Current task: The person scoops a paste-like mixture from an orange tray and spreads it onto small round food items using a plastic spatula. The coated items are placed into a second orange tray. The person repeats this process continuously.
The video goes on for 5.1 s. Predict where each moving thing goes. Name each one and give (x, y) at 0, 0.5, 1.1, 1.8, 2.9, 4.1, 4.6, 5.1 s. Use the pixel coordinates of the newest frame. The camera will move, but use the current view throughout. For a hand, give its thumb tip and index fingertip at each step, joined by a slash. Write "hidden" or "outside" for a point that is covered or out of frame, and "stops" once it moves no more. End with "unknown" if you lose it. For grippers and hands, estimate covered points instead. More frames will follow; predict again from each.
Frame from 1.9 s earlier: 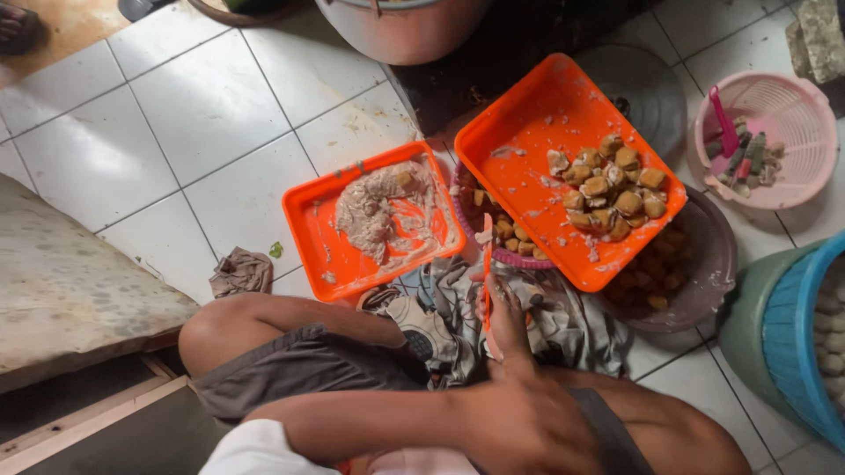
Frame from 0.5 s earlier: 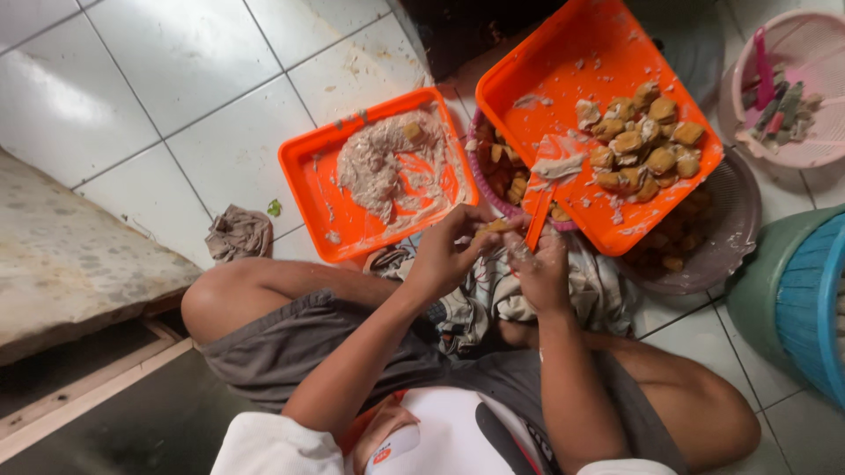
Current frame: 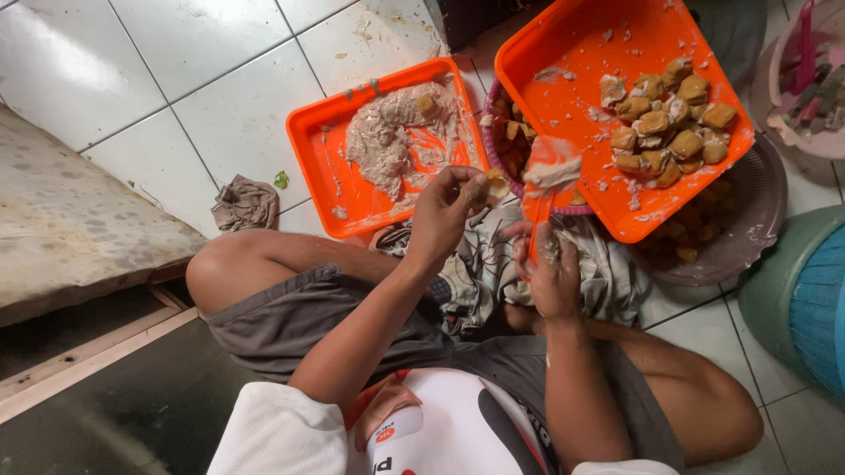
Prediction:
orange plastic spatula: (541, 201) (520, 218) (556, 238) (674, 252) (588, 208) (399, 146) (441, 155) (451, 202)
fried tofu puff: (495, 186) (501, 214) (495, 219) (615, 104) hidden hidden hidden hidden
fried tofu puff: hidden hidden hidden hidden hidden (321, 214) (418, 192) (396, 170)
left hand: (477, 180)/(481, 182) (505, 224)/(502, 184) (504, 249)/(511, 197) (631, 120)/(636, 78) (543, 182)/(535, 171) (317, 216)/(317, 196) (413, 197)/(413, 177) (390, 173)/(399, 173)
right hand: (546, 225)/(510, 235) (529, 237)/(511, 238) (551, 253)/(566, 248) (676, 273)/(636, 263) (582, 236)/(553, 227) (407, 156)/(406, 142) (418, 208)/(436, 200) (463, 237)/(461, 220)

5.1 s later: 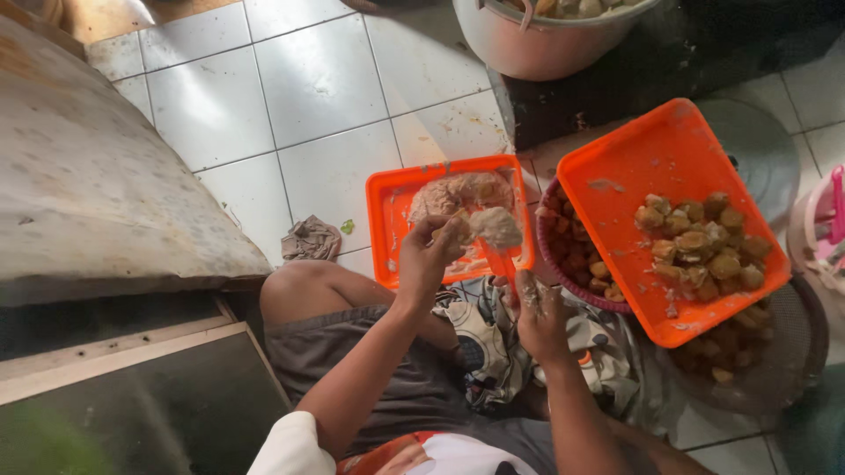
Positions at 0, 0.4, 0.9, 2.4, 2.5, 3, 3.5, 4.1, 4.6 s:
orange plastic spatula: (502, 257) (522, 258) (551, 266) (721, 350) (712, 346) (676, 338) (645, 283) (689, 315) (691, 326)
patterned gray and cream cloth: (528, 346) (528, 346) (528, 346) (528, 346) (528, 346) (528, 346) (528, 346) (531, 333) (509, 343)
fried tofu puff: (457, 224) (485, 247) (474, 242) hidden hidden hidden hidden hidden hidden
fried tofu puff: hidden hidden hidden hidden hidden hidden (590, 302) (622, 331) (625, 342)
left hand: (453, 225)/(458, 228) (477, 267)/(476, 222) (477, 259)/(481, 231) (580, 266)/(575, 261) (578, 273)/(578, 264) (575, 284)/(577, 273) (585, 320)/(576, 286) (510, 351)/(522, 311) (423, 387)/(434, 388)
right hand: (509, 289)/(507, 275) (535, 272)/(529, 265) (561, 287)/(569, 272) (723, 376)/(678, 362) (715, 372)/(671, 358) (660, 363)/(638, 361) (592, 312)/(599, 302) (631, 331)/(633, 326) (634, 338)/(634, 334)

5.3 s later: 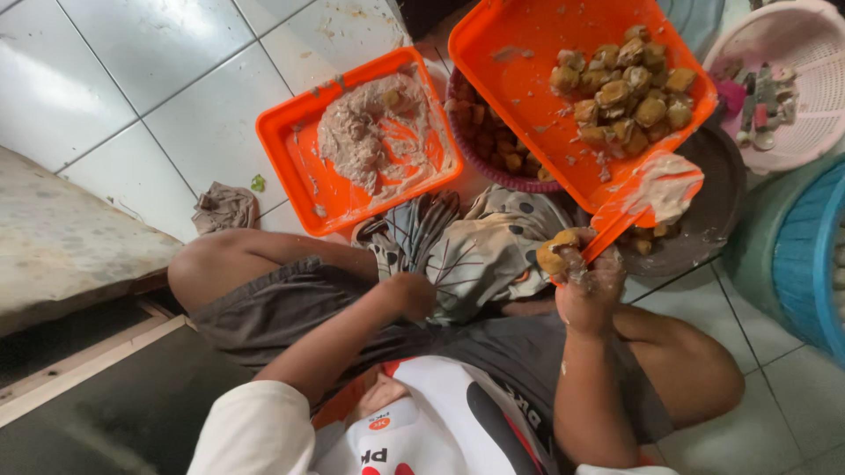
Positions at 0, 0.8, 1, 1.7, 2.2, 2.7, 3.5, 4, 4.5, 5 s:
orange plastic spatula: (621, 222) (635, 214) (651, 212) (656, 234) outside outside (641, 229) (485, 163) (490, 188) (512, 211)
orange-handled scissors: hidden hidden hidden hidden (595, 304) (726, 280) (672, 212) stops
patterned gray and cream cloth: (462, 251) (479, 258) (479, 254) (473, 249) (468, 260) stops
fried tofu puff: (557, 253) (569, 249) (586, 247) (585, 264) (716, 361) outside (563, 259) (449, 187) (468, 199) (461, 187)
left hand: (430, 304)/(424, 303) (464, 305)/(477, 289) (518, 336)/(535, 293) (493, 300)/(505, 276) (597, 315)/(616, 297) (745, 290)/(734, 278) (539, 212)/(562, 222) (432, 183)/(437, 189) (455, 214)/(457, 170) (454, 203)/(457, 175)
right hand: (568, 245)/(569, 236) (580, 245)/(581, 239) (598, 243)/(600, 235) (597, 256)/(598, 253) (754, 375)/(747, 346) outside (578, 262)/(577, 253) (460, 200)/(461, 195) (490, 206)/(486, 208) (513, 228)/(523, 219)

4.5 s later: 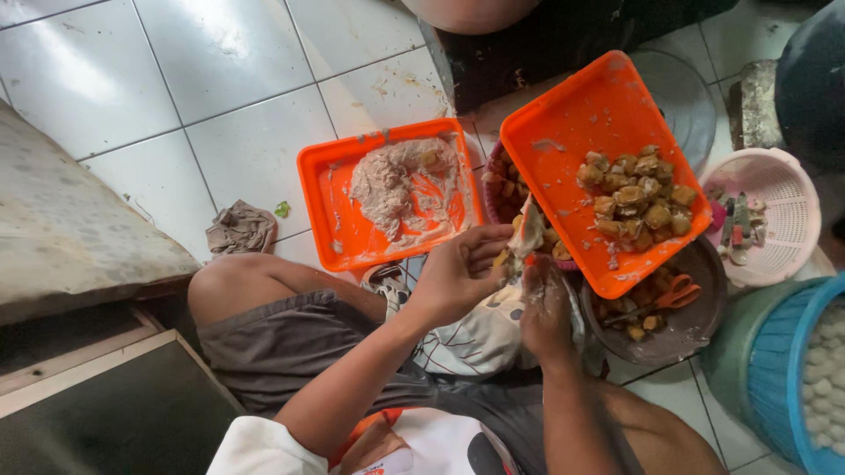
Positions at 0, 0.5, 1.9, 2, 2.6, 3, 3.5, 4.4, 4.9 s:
orange plastic spatula: (529, 251) (551, 274) (525, 223) (489, 200) (425, 197) (404, 211) (451, 195) (480, 212) (479, 234)
fried tofu puff: (507, 257) (498, 246) (631, 123) stops
fried tofu puff: hidden hidden hidden hidden (448, 286) (375, 279) (417, 224) (436, 250) (445, 211)
left hand: (508, 271)/(511, 231) (504, 259)/(506, 235) (513, 248)/(510, 236) (513, 253)/(512, 240) (446, 285)/(445, 273) (366, 263)/(376, 267) (406, 213)/(423, 213) (444, 250)/(440, 246) (444, 213)/(440, 209)
right hand: (531, 267)/(520, 268) (551, 290)/(559, 282) (529, 247)/(521, 231) (501, 222)/(501, 205) (430, 205)/(435, 203) (405, 218)/(399, 210) (435, 235)/(441, 229) (456, 250)/(462, 242) (494, 262)/(484, 260)

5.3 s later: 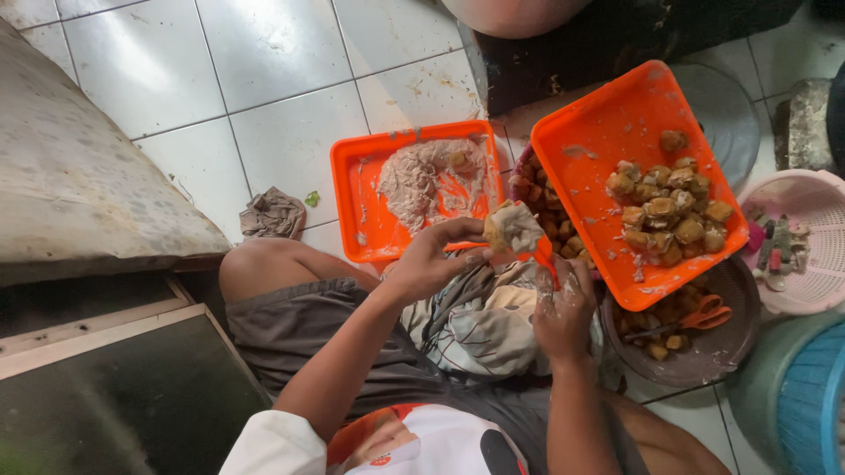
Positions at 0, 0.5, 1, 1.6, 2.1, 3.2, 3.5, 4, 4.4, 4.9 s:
orange plastic spatula: (541, 253) (559, 276) (660, 318) (652, 313) (607, 248) (553, 251) (572, 271) (557, 265) (574, 271) (635, 317)
fried tofu puff: (500, 228) (494, 193) (648, 153) stops
fried tofu puff: hidden hidden hidden hidden (549, 272) (533, 239) (535, 226) (535, 244) (524, 242) (594, 201)
left hand: (487, 254)/(492, 234) (507, 208)/(514, 191) (657, 159)/(644, 146) (536, 196)/(547, 178) (539, 268)/(546, 279) (535, 249)/(533, 232) (520, 243)/(529, 215) (529, 274)/(536, 228) (536, 267)/(532, 231) (606, 212)/(597, 187)
right hand: (542, 269)/(543, 257) (562, 290)/(557, 290) (661, 343)/(628, 324) (654, 338)/(613, 324) (557, 281)/(559, 271) (562, 274)/(538, 291) (570, 290)/(564, 287) (555, 286)/(562, 251) (580, 297)/(593, 255) (624, 325)/(624, 298)

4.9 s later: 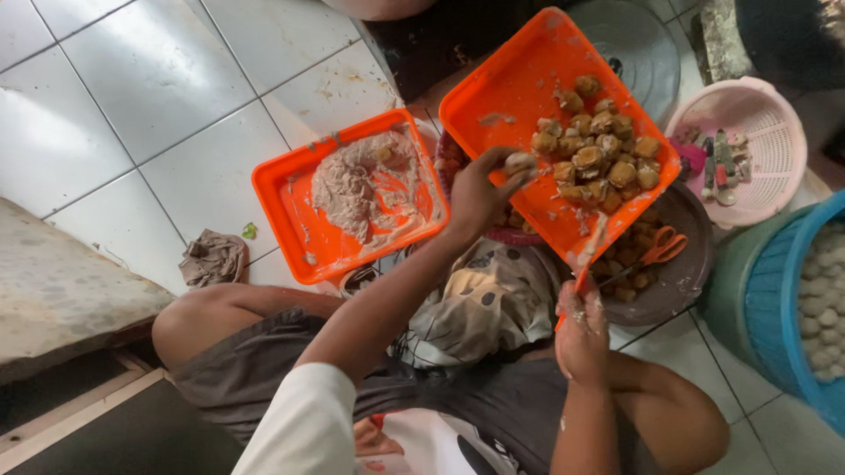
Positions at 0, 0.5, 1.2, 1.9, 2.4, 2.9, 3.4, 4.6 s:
orange plastic spatula: (582, 273) (630, 280) (460, 235) (368, 194) (401, 195) (424, 200) (436, 228) (468, 254)
fried tofu puff: hidden hidden (412, 253) (375, 293) (376, 225) (397, 240) (394, 242) (407, 237)
left hand: (532, 174)/(519, 149) (472, 205)/(479, 187) (417, 259)/(410, 249) (370, 295)/(376, 270) (373, 225)/(376, 221) (388, 244)/(389, 231) (382, 242)/(398, 239) (409, 237)/(400, 226)
right hand: (572, 284)/(570, 255) (625, 294)/(581, 266) (470, 260)/(462, 251) (373, 198)/(368, 195) (395, 226)/(397, 221) (412, 243)/(418, 236) (444, 258)/(433, 263) (478, 276)/(483, 255)

